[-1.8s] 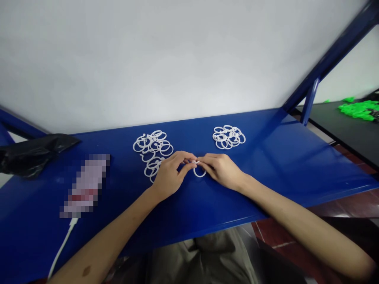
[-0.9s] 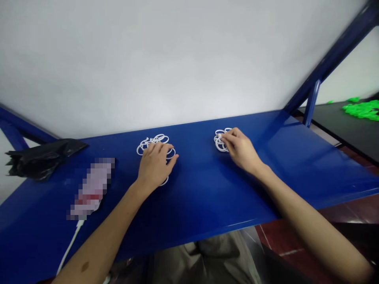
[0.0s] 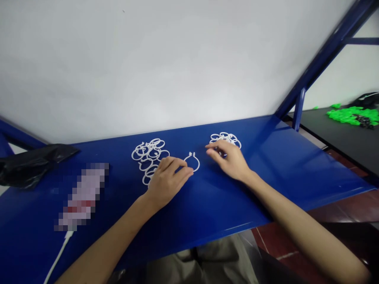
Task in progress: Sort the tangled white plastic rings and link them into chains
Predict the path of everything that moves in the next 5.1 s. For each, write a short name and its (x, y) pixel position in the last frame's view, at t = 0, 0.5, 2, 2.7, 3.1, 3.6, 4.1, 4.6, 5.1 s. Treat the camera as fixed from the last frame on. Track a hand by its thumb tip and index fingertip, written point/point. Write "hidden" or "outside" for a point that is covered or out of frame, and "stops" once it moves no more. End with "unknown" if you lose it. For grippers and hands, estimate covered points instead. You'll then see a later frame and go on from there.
white plastic ring: (192, 163) (196, 176) (230, 138) hidden hidden hidden hidden hidden hidden
white plastic ring: (163, 156) (163, 156) (180, 157) (194, 169) (195, 176) (194, 176) (194, 177) (192, 173) (236, 142)
left hand: (190, 171)/(190, 171) (191, 169)/(189, 169) (177, 162)/(179, 162) (186, 166)/(187, 155) (189, 169)/(190, 170) (187, 169)/(190, 169) (187, 170)/(191, 170) (186, 166)/(190, 165) (163, 158)/(160, 158)
right hand: (207, 151)/(205, 149) (196, 169)/(192, 169) (229, 132)/(231, 135) (196, 164)/(196, 166) (194, 170)/(195, 174) (195, 171)/(194, 173) (195, 173)/(195, 176) (194, 170)/(193, 171) (233, 138)/(231, 139)

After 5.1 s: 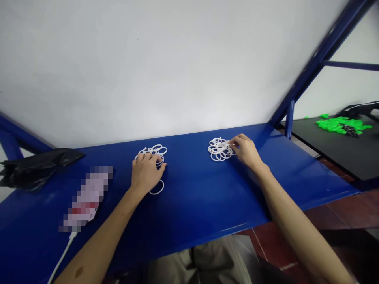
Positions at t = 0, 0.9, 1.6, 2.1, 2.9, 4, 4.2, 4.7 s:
white plastic ring: hidden (189, 169) (194, 181) (192, 177) (223, 147) hidden hidden hidden
white plastic ring: hidden hidden hidden hidden (183, 160) (196, 163) (195, 160) (195, 172)
white plastic ring: hidden hidden hidden hidden (176, 156) (184, 166) (182, 165) (178, 162)
left hand: (164, 163)/(162, 163) (192, 177)/(193, 180) (191, 171)/(189, 176) (189, 170)/(186, 173) (180, 171)/(182, 169) (184, 172)/(183, 162) (182, 171)/(180, 162) (188, 173)/(191, 168)
right hand: (230, 144)/(228, 145) (195, 170)/(193, 171) (194, 176)/(192, 177) (195, 175)/(191, 175) (221, 143)/(218, 144) (196, 169)/(195, 169) (200, 162)/(196, 160) (198, 167)/(193, 165)

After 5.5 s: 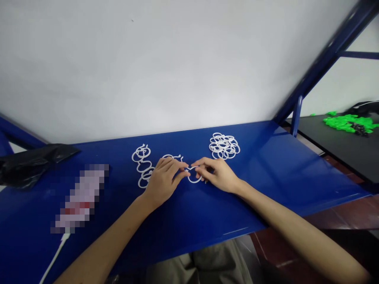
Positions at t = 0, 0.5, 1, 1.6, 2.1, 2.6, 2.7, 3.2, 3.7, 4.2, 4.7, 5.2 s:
white plastic ring: (194, 174) (195, 183) (230, 140) (230, 142) hidden hidden hidden hidden hidden hidden hidden hidden
white plastic ring: (178, 160) (178, 160) (172, 159) (175, 160) (192, 170) (195, 175) (195, 174) (196, 172) (196, 174) (198, 178) (219, 146) hidden
white plastic ring: (168, 159) (168, 159) (168, 159) (168, 159) (168, 159) (168, 159) (168, 159) (168, 159) (168, 159) (168, 159) (171, 162) (183, 164)
left hand: (189, 172)/(187, 168) (188, 171)/(188, 179) (178, 166)/(175, 161) (179, 162)/(179, 166) (197, 177)/(195, 179) (191, 169)/(192, 165) (190, 168)/(190, 168) (190, 169)/(189, 172) (187, 170)/(190, 178) (189, 173)/(191, 177) (179, 166)/(173, 155) (185, 168)/(182, 152)
right hand: (196, 170)/(192, 168) (196, 178)/(192, 182) (233, 136)/(230, 135) (230, 136)/(228, 136) (198, 166)/(198, 168) (196, 170)/(197, 169) (195, 169)/(196, 169) (197, 169)/(196, 172) (196, 172)/(196, 178) (197, 173)/(195, 177) (220, 144)/(218, 144) (209, 147)/(207, 148)

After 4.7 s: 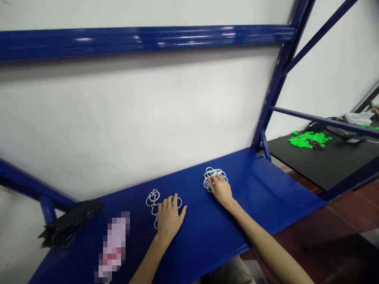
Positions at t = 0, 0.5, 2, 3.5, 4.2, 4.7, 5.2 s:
white plastic ring: (177, 203) (185, 205) (195, 224) (223, 197) (217, 190) (217, 180) hidden
white plastic ring: hidden hidden hidden (162, 218) (162, 212) (171, 211) (187, 219)
left hand: (184, 204)/(177, 194) (188, 206)/(183, 193) (188, 214)/(191, 220) (164, 219)/(165, 219) (165, 213)/(166, 212) (170, 212)/(171, 203) (182, 216)/(182, 215)
right hand: (211, 179)/(210, 179) (203, 186)/(201, 186) (194, 215)/(195, 222) (226, 196)/(225, 197) (219, 187)/(221, 190) (212, 176)/(216, 179) (189, 216)/(186, 206)

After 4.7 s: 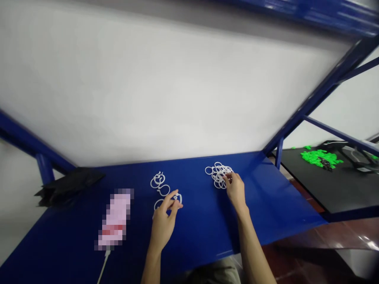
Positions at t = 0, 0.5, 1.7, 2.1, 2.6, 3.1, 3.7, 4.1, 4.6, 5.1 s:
white plastic ring: (177, 199) (194, 211) (208, 220) (205, 220) (208, 223) (222, 172) hidden hidden hidden hidden
white plastic ring: (164, 190) (164, 190) (164, 190) (164, 190) (164, 190) (164, 189) (177, 194) (194, 202) (197, 204) (197, 198)
left hand: (178, 200)/(177, 191) (191, 207)/(189, 205) (206, 208)/(205, 212) (202, 208)/(201, 208) (204, 212)/(205, 214) (166, 186)/(164, 185) (177, 192)/(174, 187) (193, 198)/(192, 200) (191, 198)/(191, 198) (190, 196)/(189, 198)
right hand: (223, 173)/(224, 177) (197, 208)/(195, 197) (209, 212)/(208, 218) (205, 211)/(205, 216) (208, 214)/(206, 219) (222, 168)/(220, 166) (201, 192)/(196, 190) (196, 200)/(195, 200) (199, 199)/(197, 200) (195, 209)/(193, 194)

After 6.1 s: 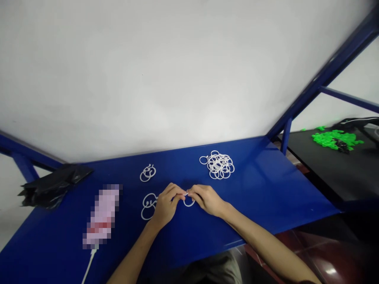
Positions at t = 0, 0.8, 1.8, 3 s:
white plastic ring: (189, 200) (223, 166) hidden hidden
tangled white plastic rings: (148, 173) (151, 176) (171, 182) (186, 189)
left hand: (183, 191)/(186, 197) (154, 181)/(155, 177) (175, 185)/(175, 175) (180, 192)/(184, 181)
right hand: (191, 194)/(189, 198) (222, 162)/(220, 161) (204, 179)/(200, 178) (186, 206)/(191, 193)

